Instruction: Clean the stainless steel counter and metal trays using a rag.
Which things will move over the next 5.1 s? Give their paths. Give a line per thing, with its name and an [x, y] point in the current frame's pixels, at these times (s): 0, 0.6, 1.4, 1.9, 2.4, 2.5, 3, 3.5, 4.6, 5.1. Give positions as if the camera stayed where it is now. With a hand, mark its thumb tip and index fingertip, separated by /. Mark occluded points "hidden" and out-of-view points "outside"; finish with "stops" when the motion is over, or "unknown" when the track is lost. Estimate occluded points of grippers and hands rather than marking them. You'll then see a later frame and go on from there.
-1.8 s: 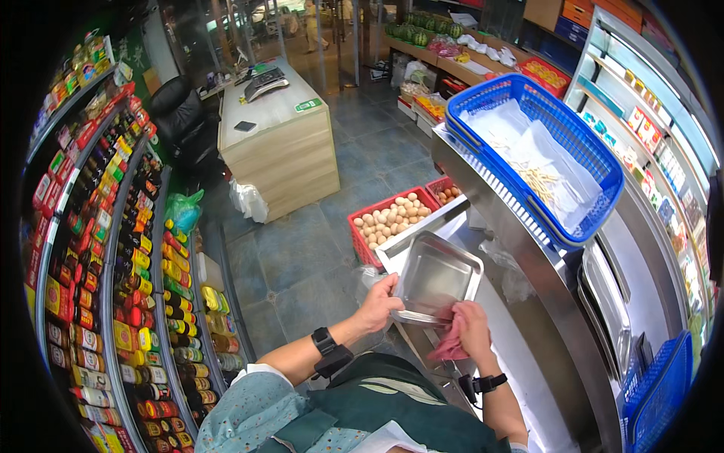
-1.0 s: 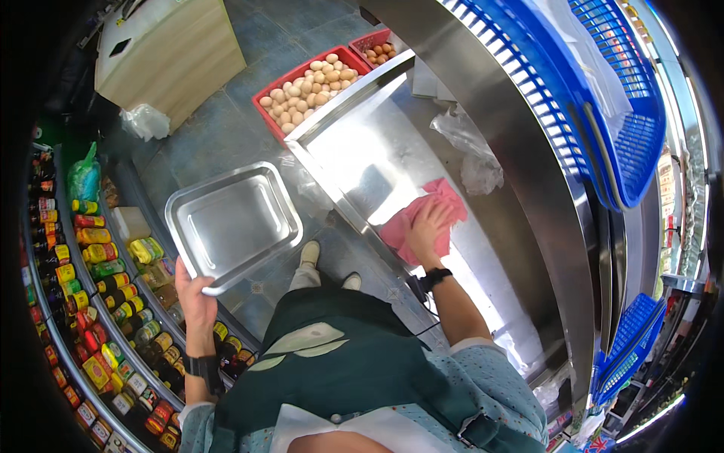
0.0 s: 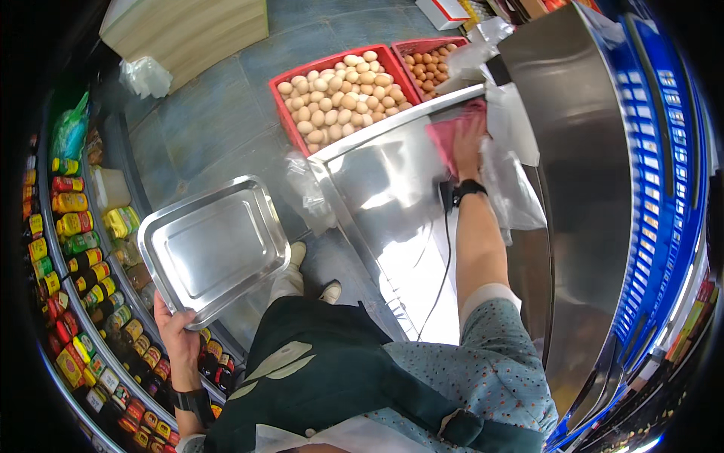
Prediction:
rectangular steel tray: [215, 249] [239, 257] [287, 232] [371, 193] [386, 203] [385, 201] [375, 203] [382, 196] stops
pink rag: [456, 136] [368, 192] [385, 187] [472, 251] [445, 294] [446, 292] [447, 289] [437, 295] [485, 259] [486, 323]
small crumpled clear plastic bag: [498, 241] [498, 241] [498, 241] [498, 241] [498, 241] [498, 241] [498, 241] [498, 241] [488, 195] [425, 233]
left hand: [189, 315]/[171, 279] [213, 319]/[194, 282] [237, 295]/[219, 241] [319, 190]/[332, 151] [349, 186]/[360, 162] [350, 181]/[360, 159] [325, 175]/[323, 168] [373, 200]/[399, 182] [456, 212]/[472, 187] [446, 222]/[460, 207]
right hand: [447, 124]/[465, 114] [354, 202]/[341, 189] [362, 202]/[364, 173] [475, 235]/[476, 227] [425, 297]/[446, 277] [427, 295]/[448, 275] [425, 291]/[447, 274] [411, 304]/[428, 279] [474, 258]/[481, 244] [479, 306]/[473, 305]

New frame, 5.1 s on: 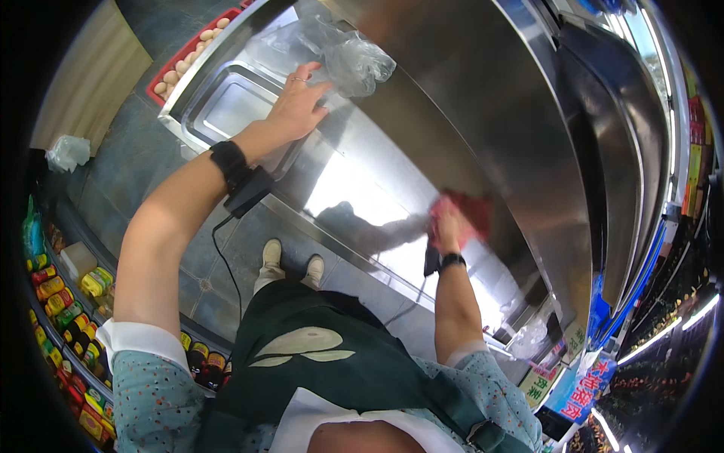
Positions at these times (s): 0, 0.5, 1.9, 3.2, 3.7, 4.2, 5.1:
pink rag: [458, 221] [354, 197] [355, 224] [462, 310] [412, 237] [501, 293] [507, 238]
left hand: [324, 105]/[331, 82] [335, 161]/[348, 145] [252, 349]/[248, 337] [281, 307]/[279, 292] [327, 322]/[325, 309] [376, 340]/[374, 330] [358, 348]/[355, 339]
right hand: [440, 202]/[437, 206] [333, 225]/[325, 199] [345, 229]/[330, 220] [456, 319]/[456, 306] [405, 256]/[394, 250] [501, 295]/[501, 288] [502, 252]/[503, 241]

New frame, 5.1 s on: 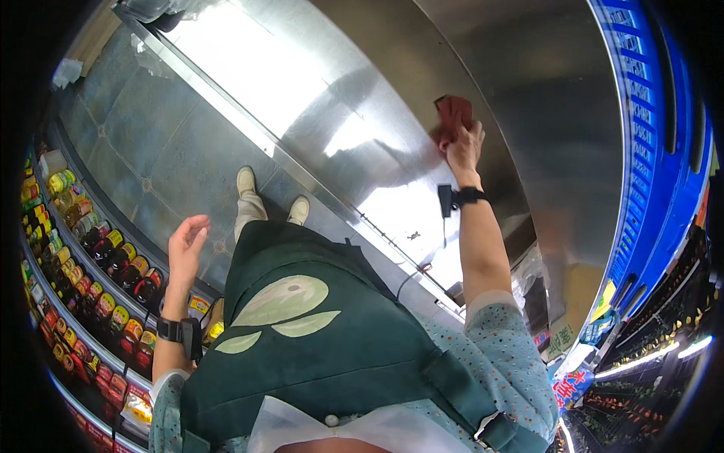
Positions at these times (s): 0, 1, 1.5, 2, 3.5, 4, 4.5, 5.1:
pink rag: [454, 120] [435, 120] [422, 147] [432, 118] [440, 196] [355, 117] [475, 242] [422, 220]
left hand: [203, 230]/[204, 217] [200, 228]/[202, 216] [197, 226]/[199, 213] [201, 222]/[202, 210] [174, 225]/[175, 212] [163, 174]/[168, 160] [243, 235]/[245, 221] [282, 265]/[285, 252]
right hand: [445, 141]/[447, 125] [432, 135]/[434, 121] [430, 161]/[425, 142] [434, 136]/[434, 121] [446, 179]/[457, 177] [342, 139]/[347, 115] [488, 249]/[499, 237] [421, 231]/[428, 214]

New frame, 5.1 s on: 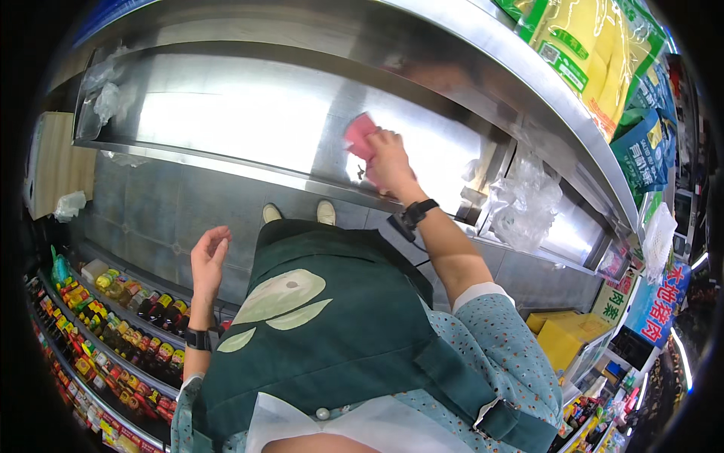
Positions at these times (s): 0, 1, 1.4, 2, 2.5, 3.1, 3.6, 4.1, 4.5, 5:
pink rag: [368, 145] [385, 164] [429, 169] [424, 164] [303, 159] [325, 162] [361, 173] [349, 146] [345, 158] [323, 171]
left hand: [225, 239]/[226, 227] [235, 237]/[237, 226] [225, 244]/[227, 232] [223, 251]/[224, 238] [217, 271]/[216, 259] [229, 273]/[227, 262] [230, 269]/[228, 257] [228, 268]/[226, 256] [230, 267]/[229, 255] [226, 277]/[224, 265]
right hand: [375, 157]/[369, 135] [390, 170]/[393, 153] [439, 169]/[448, 147] [431, 187]/[421, 149] [311, 169]/[289, 164] [340, 179]/[322, 176] [366, 185]/[358, 182] [354, 145]/[349, 145] [351, 169]/[336, 151] [330, 179]/[319, 175]

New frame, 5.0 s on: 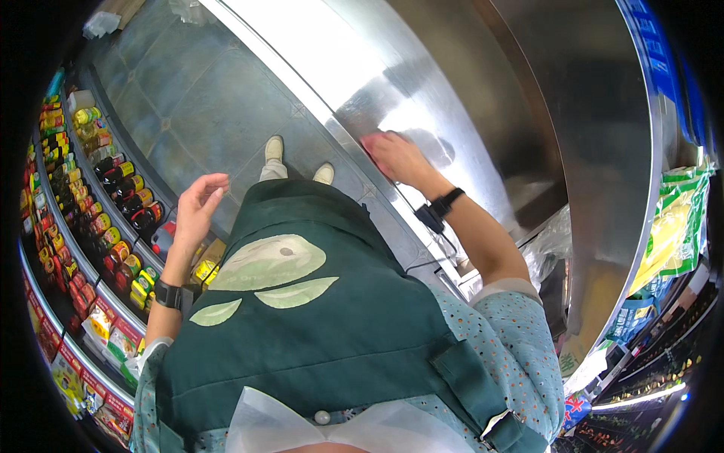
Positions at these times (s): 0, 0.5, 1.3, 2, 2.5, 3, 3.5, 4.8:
pink rag: [377, 148] [355, 94] hidden hidden hidden hidden hidden hidden
left hand: [221, 190]/[226, 176] [200, 139]/[205, 127] unknown
right hand: [377, 159]/[370, 149] [352, 107]/[346, 96] unknown

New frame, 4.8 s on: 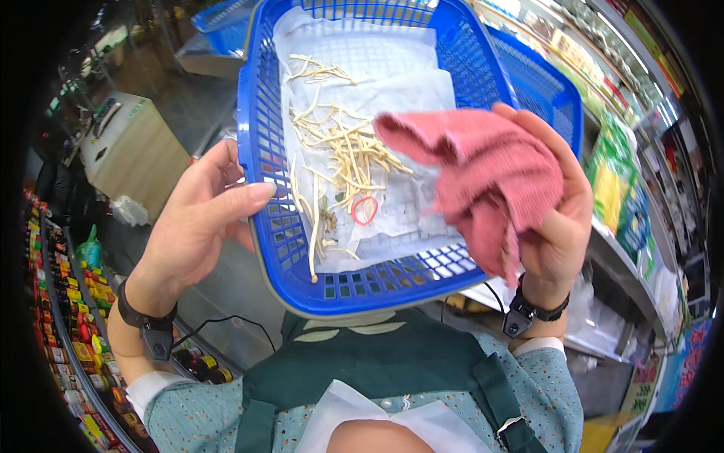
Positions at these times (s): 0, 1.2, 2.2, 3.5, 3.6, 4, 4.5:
pink rag: [486, 181] [553, 317] [574, 304] [575, 333] [573, 328] [546, 293] [536, 281]
blue basket with white liner and scraps: [368, 153] [555, 281] [537, 274] [588, 275] stops
clear plastic bag with green scraps: hidden [584, 290] [592, 291] [566, 293] [562, 290] [532, 289] [510, 249]
red rubber band: [364, 210] [496, 319] [477, 288] hidden hidden hidden [494, 284]
left hand: [268, 178]/[270, 157] [497, 296]/[491, 288] [471, 272]/[467, 266] [518, 294]/[540, 261] [516, 308]/[534, 270] [511, 303]/[510, 270] [483, 239]/[485, 237]
right hand: [520, 187]/[520, 110] [567, 322]/[570, 308] [585, 301]/[586, 288] [579, 320]/[581, 314] [579, 316]/[582, 308] [554, 261]/[551, 262] [544, 253]/[544, 245]

